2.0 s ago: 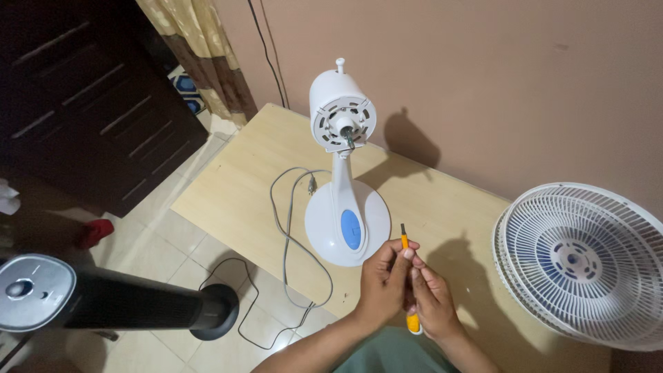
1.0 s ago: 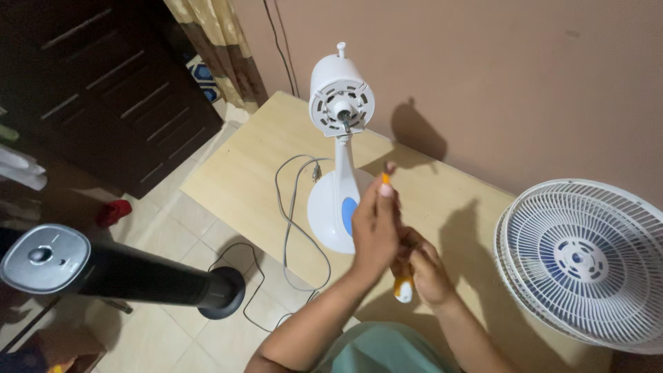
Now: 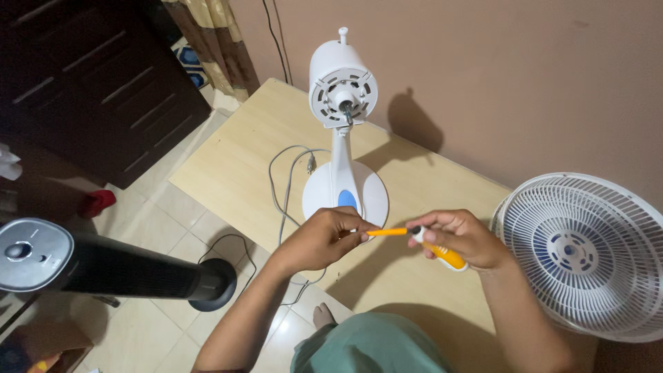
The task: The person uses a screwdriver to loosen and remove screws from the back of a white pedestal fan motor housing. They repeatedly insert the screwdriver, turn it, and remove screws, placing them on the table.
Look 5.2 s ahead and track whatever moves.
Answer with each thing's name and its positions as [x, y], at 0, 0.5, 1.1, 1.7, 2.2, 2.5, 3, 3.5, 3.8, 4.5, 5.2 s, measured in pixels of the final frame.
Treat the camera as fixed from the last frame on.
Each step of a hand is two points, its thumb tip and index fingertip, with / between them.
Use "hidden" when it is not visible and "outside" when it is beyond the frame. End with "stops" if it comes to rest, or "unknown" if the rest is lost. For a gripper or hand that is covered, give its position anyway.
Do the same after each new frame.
orange and white screwdriver handle: [440, 250] [415, 244] [405, 248] [398, 252] [415, 205] [413, 190] [397, 190] [377, 190] [363, 186] [359, 187] [376, 184]
orange screwdriver shaft: [387, 232] [380, 237] [376, 192] [381, 189] [387, 153] [388, 139] [375, 143] [360, 144] [354, 140] stops
left hand: [367, 237]/[375, 233] [360, 235]/[373, 232] [365, 183]/[356, 138] [373, 161]/[386, 162] [377, 130]/[390, 125] [382, 126]/[394, 118] [366, 129]/[379, 121] [356, 132]/[369, 126] [351, 128]/[369, 125] [350, 128]/[367, 124] [349, 124]/[364, 122]
right hand: [427, 233]/[410, 227] [401, 254]/[391, 237] [396, 227]/[387, 216] [391, 225]/[382, 215] [402, 207]/[411, 182] [405, 195]/[412, 169] [390, 197]/[394, 168] [371, 200]/[378, 171] [359, 197]/[363, 160] [353, 196]/[362, 162] [363, 192]/[373, 168]

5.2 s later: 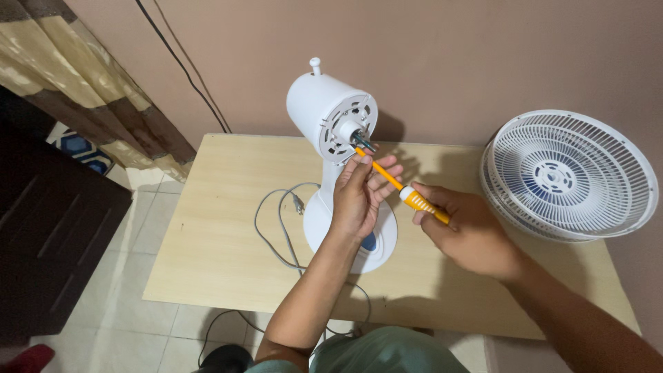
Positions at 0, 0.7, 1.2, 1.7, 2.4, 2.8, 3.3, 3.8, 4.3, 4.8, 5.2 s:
orange and white screwdriver handle: [425, 204] [445, 214] [438, 212] [441, 213] [443, 216] [442, 213] [442, 214] [442, 214] [444, 215] [436, 215] [435, 212]
left hand: [365, 158]/[376, 150] [388, 178]/[395, 163] [389, 172]/[392, 167] [389, 171]/[392, 167] [387, 175]/[393, 168] [388, 175]/[395, 164] [386, 173]/[395, 167] [386, 171]/[394, 165] [384, 170]/[392, 163] stops
right hand: [418, 217]/[412, 190] [440, 228]/[454, 199] [442, 232]/[445, 209] [460, 228]/[448, 219] [449, 247]/[474, 196] [459, 225]/[450, 207] [450, 239]/[432, 228] [488, 206]/[440, 215] [443, 240]/[444, 204] [436, 248]/[440, 209] [467, 220]/[442, 220]

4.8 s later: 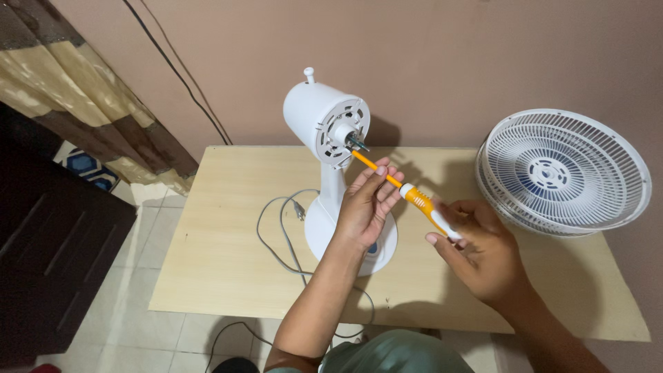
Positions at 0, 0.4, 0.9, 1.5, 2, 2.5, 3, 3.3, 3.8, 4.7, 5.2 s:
left hand: [381, 172]/[387, 162] [379, 171]/[386, 161] [376, 170]/[383, 160] [377, 169]/[382, 159] [371, 166]/[380, 158] [374, 167]/[381, 158] [365, 167]/[362, 154] [365, 167]/[346, 151] [365, 164]/[345, 150] [369, 162]/[346, 151] [371, 167]/[345, 151]
right hand: [433, 243]/[435, 204] [462, 216]/[439, 217] [447, 232]/[424, 223] [474, 200]/[427, 208] [447, 232]/[418, 214] [436, 227]/[460, 183] [430, 221]/[433, 191] [437, 224]/[424, 206] [435, 224]/[424, 206] [429, 228]/[430, 197] [437, 228]/[415, 217]

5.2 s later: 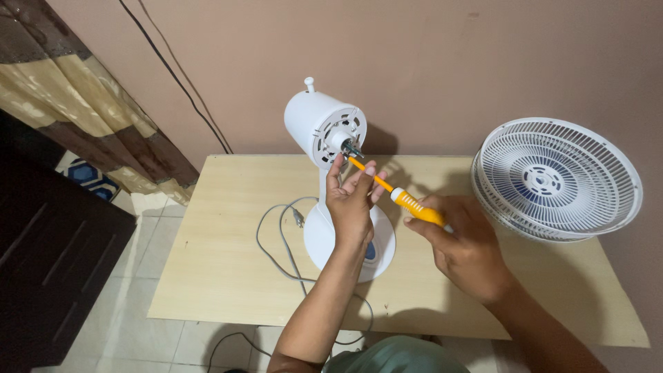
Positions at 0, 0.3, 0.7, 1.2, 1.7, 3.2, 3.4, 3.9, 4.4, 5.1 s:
right hand: [431, 230]/[409, 219] [415, 224]/[451, 180] [464, 195]/[432, 213] [434, 235]/[417, 222] [435, 235]/[420, 222] [428, 239]/[431, 206] [427, 238]/[431, 205] [435, 232]/[417, 223] [423, 221]/[457, 178] [427, 220]/[414, 208]

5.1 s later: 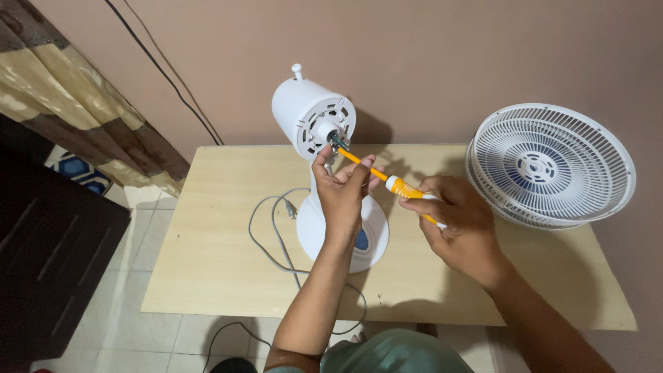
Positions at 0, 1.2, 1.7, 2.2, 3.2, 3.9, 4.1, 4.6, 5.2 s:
orange and white screwdriver handle: [414, 196] [561, 233] [566, 231] [480, 221] [427, 188] [421, 164] [421, 166] [434, 172] [449, 166]
orange screwdriver shaft: [362, 163] [483, 192] [489, 201] [417, 188] [373, 146] [368, 138] [365, 134] [372, 136] [382, 134]
small metal screw: [334, 146] [420, 236] [404, 240] [411, 239] [423, 235] stops
left hand: [363, 163]/[335, 148] [418, 234]/[422, 233] [408, 236]/[407, 227] [407, 179]/[393, 163] [362, 138]/[361, 128] [360, 139]/[362, 128] [384, 148]/[389, 139] [391, 146]/[396, 128] [410, 148]/[419, 146]
right hand: [419, 212]/[405, 201] [551, 246]/[560, 224] [564, 245]/[560, 224] [488, 228]/[475, 212] [420, 200]/[426, 180] [437, 182]/[412, 165] [440, 184]/[411, 171] [439, 185]/[442, 166] [456, 180]/[458, 164]

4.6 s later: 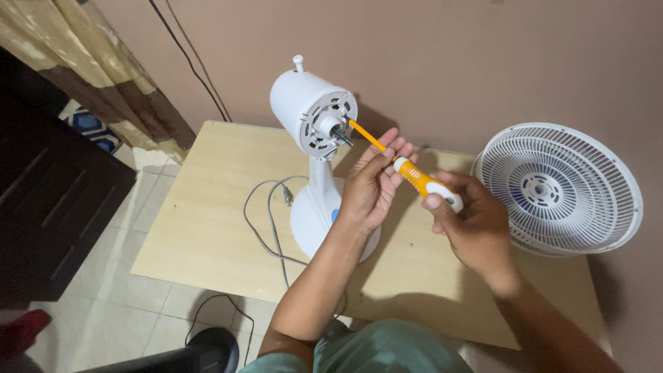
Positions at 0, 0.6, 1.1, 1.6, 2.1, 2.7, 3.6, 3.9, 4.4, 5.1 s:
orange and white screwdriver handle: [427, 183] [441, 180] [443, 174] [441, 177] [438, 173] [439, 170] [435, 181] [433, 180] [431, 179] [437, 172]
orange screwdriver shaft: [370, 138] [379, 137] [381, 137] [380, 136] [379, 135] [379, 132] [384, 135] [380, 135] stops
left hand: [388, 151]/[396, 132] [407, 155]/[417, 154] [409, 163]/[412, 136] [405, 154]/[412, 145] [405, 162]/[409, 135] [396, 146]/[352, 122] [395, 150]/[348, 121] [391, 150]/[346, 122] [388, 148]/[346, 120] [385, 143]/[357, 120]
right hand: [430, 198]/[437, 178] [447, 196]/[450, 180] [450, 188]/[454, 171] [451, 195]/[441, 181] [446, 181]/[442, 169] [445, 197]/[433, 183] [448, 178]/[436, 174] [445, 173]/[432, 172] [439, 179]/[434, 169] [429, 185]/[436, 170]

